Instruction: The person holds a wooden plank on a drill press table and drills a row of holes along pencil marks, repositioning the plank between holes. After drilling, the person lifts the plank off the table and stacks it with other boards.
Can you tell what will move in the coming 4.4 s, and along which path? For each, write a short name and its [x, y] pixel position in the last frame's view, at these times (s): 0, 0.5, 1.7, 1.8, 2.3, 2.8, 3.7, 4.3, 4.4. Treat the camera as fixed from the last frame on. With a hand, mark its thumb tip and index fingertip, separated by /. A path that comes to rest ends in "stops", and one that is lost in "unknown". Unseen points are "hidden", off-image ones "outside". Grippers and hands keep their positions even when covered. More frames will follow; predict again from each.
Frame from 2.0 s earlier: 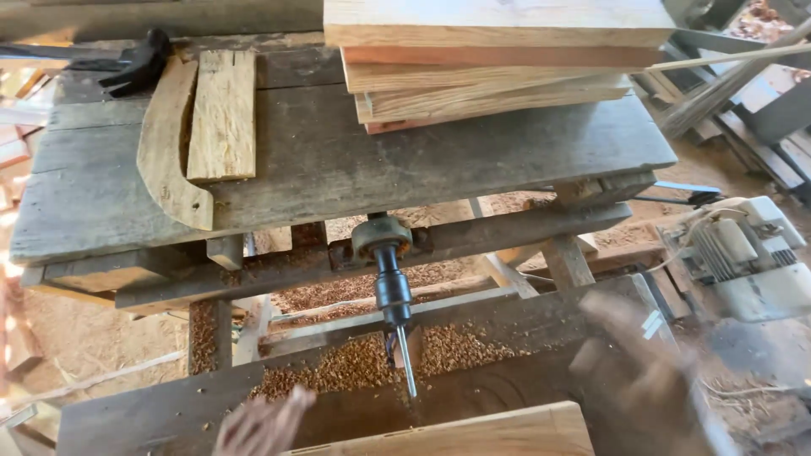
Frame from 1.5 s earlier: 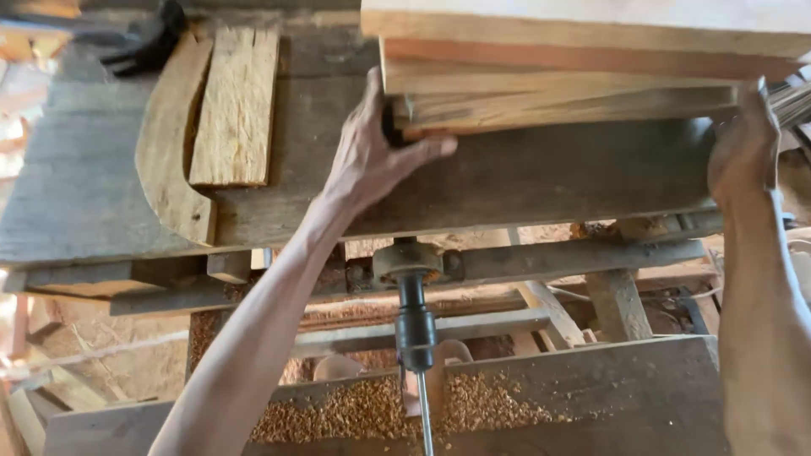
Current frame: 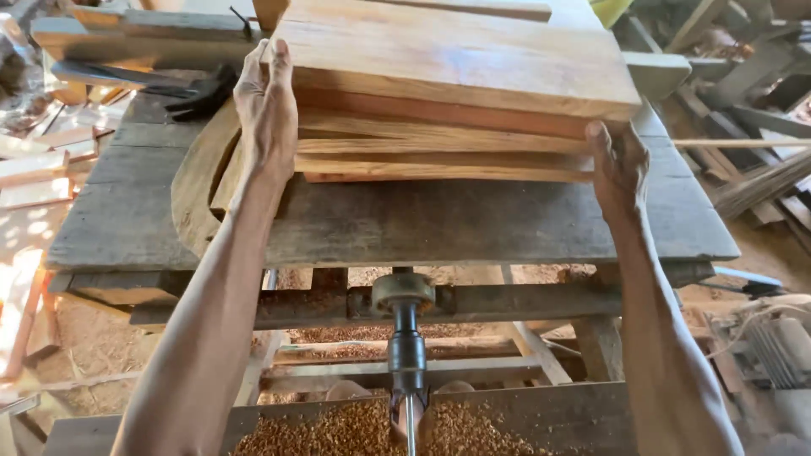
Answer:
left hand: [280, 40]/[259, 31] [313, 426]/[267, 313] outside outside outside outside stops
right hand: [593, 126]/[595, 125] [656, 354]/[675, 313] outside outside outside outside outside stops

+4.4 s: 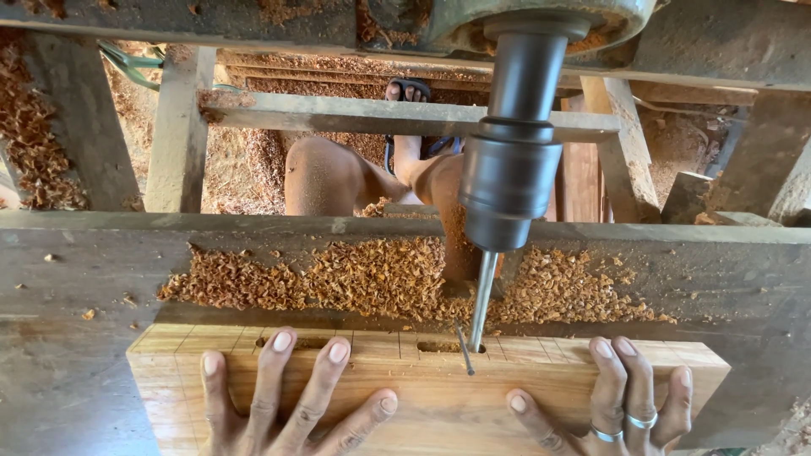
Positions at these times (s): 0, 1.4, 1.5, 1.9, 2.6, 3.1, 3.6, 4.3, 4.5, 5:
wooden plank with slots and pencil marks: [428, 404] [429, 403] [427, 403] [426, 403] [433, 402] [433, 398] [435, 394] [451, 417] [444, 430] [442, 418]
right hand: [519, 403]/[517, 379] [516, 397]/[517, 379] [514, 397]/[516, 379] [518, 404]/[515, 377] [520, 402]/[516, 379] [520, 394]/[517, 373] [519, 401]/[520, 368] [520, 430]/[522, 377] [518, 422]/[514, 392] [514, 424]/[520, 385]

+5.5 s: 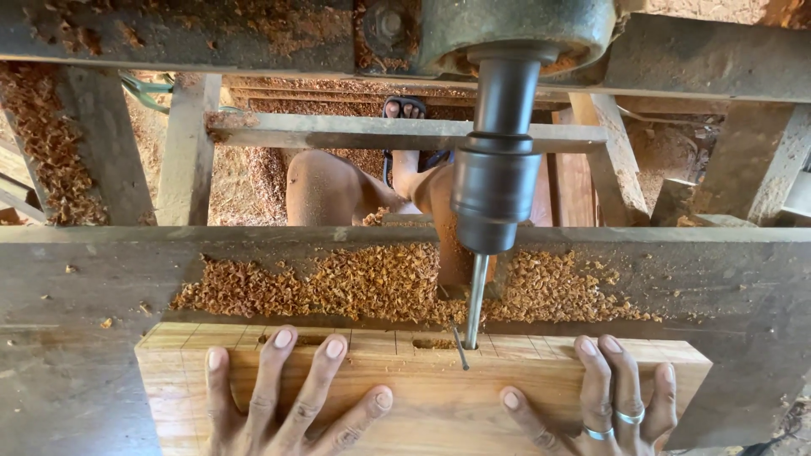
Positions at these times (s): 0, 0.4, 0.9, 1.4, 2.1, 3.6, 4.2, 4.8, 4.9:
wooden plank with slots and pencil marks: [424, 403] [424, 398] [429, 403] [426, 409] [424, 402] [476, 405] [442, 396] [463, 415] [486, 422]
left hand: [379, 441]/[385, 379] [378, 434]/[384, 376] outside/[387, 378] [385, 450]/[386, 389] [385, 437]/[387, 378] outside/[417, 384] [394, 426]/[404, 373] [317, 455]/[213, 342] [318, 416]/[247, 323]
right hand: [506, 422]/[511, 376] [513, 407]/[510, 373] [504, 446]/[512, 375] [508, 410]/[510, 387] [512, 398]/[514, 375] [545, 447]/[548, 374] [528, 410]/[515, 374] outside/[528, 391] outside/[567, 392]

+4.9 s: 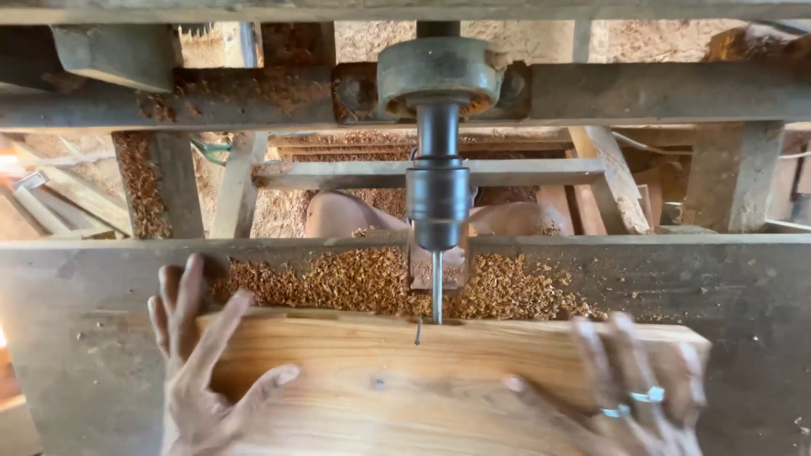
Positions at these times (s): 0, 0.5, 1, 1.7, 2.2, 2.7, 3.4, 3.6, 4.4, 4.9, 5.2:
wooden plank with slots and pencil marks: [444, 390] [436, 361] [406, 365] [400, 362] [398, 376] [366, 418] [348, 394] [348, 390] stops
left hand: [302, 374]/[250, 292] [307, 340]/[277, 286] [275, 337]/[242, 282] [275, 331]/[245, 278] [285, 340]/[249, 285] [315, 446]/[257, 372] [371, 434]/[378, 374] [382, 442]/[378, 368] [354, 412]/[378, 364] [377, 409]/[378, 356] [378, 402]/[378, 354]
right hand: outside/[521, 368] [604, 385]/[616, 349] [578, 395]/[582, 358] [581, 385]/[579, 353] [546, 445]/[574, 357] outside/[518, 413] outside/[511, 396] [495, 455]/[510, 392] [499, 433]/[510, 383] [509, 413]/[511, 381] [515, 406]/[512, 380]

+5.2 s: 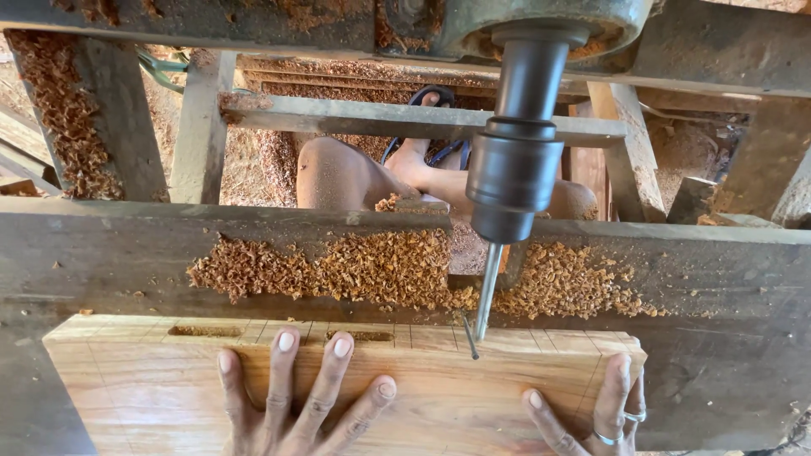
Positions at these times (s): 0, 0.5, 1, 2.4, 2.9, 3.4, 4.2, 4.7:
wooden plank with slots and pencil marks: [345, 399] [342, 396] [341, 390] [336, 400] [333, 397] [327, 404] [326, 399] [327, 428]
left hand: [381, 421]/[387, 373] [391, 438]/[388, 372] [386, 430]/[388, 365] [381, 440]/[380, 376] [379, 424]/[382, 374] [381, 423]/[380, 383] [381, 408]/[383, 380] outside/[376, 405]

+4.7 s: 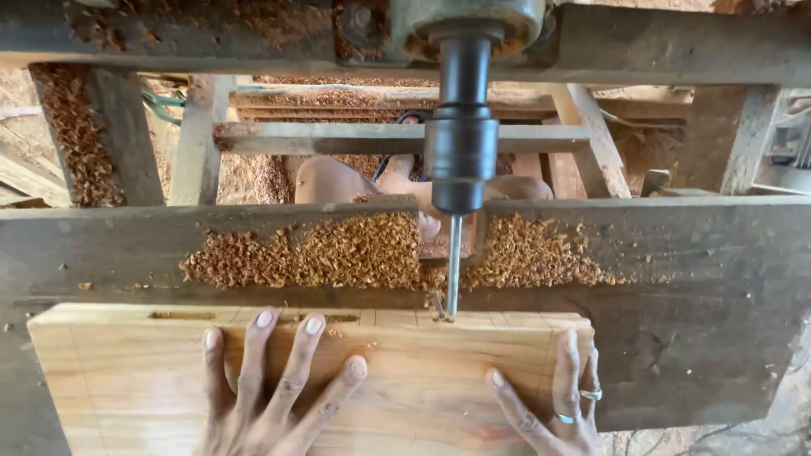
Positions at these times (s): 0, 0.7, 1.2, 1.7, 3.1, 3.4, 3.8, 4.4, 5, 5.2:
wooden plank with slots and pencil marks: [312, 389] [303, 382] [302, 374] [300, 375] [302, 387] [298, 397] [296, 387] [295, 386] [290, 379] [291, 379]
left hand: [349, 423]/[357, 360] [356, 407]/[355, 352] [351, 392]/[353, 345] [355, 374]/[353, 346] [358, 441]/[353, 356] [344, 444]/[347, 378] [354, 434]/[349, 362] [343, 404]/[352, 360] [349, 397]/[348, 350] [345, 398]/[348, 350]
right hand: [480, 429]/[494, 375] [482, 408]/[494, 371] [482, 407]/[491, 366] [494, 382]/[524, 352] [468, 444]/[489, 372] outside/[487, 388] [459, 437]/[479, 376] [475, 407]/[481, 371] [473, 408]/[479, 366] [480, 380]/[479, 368]

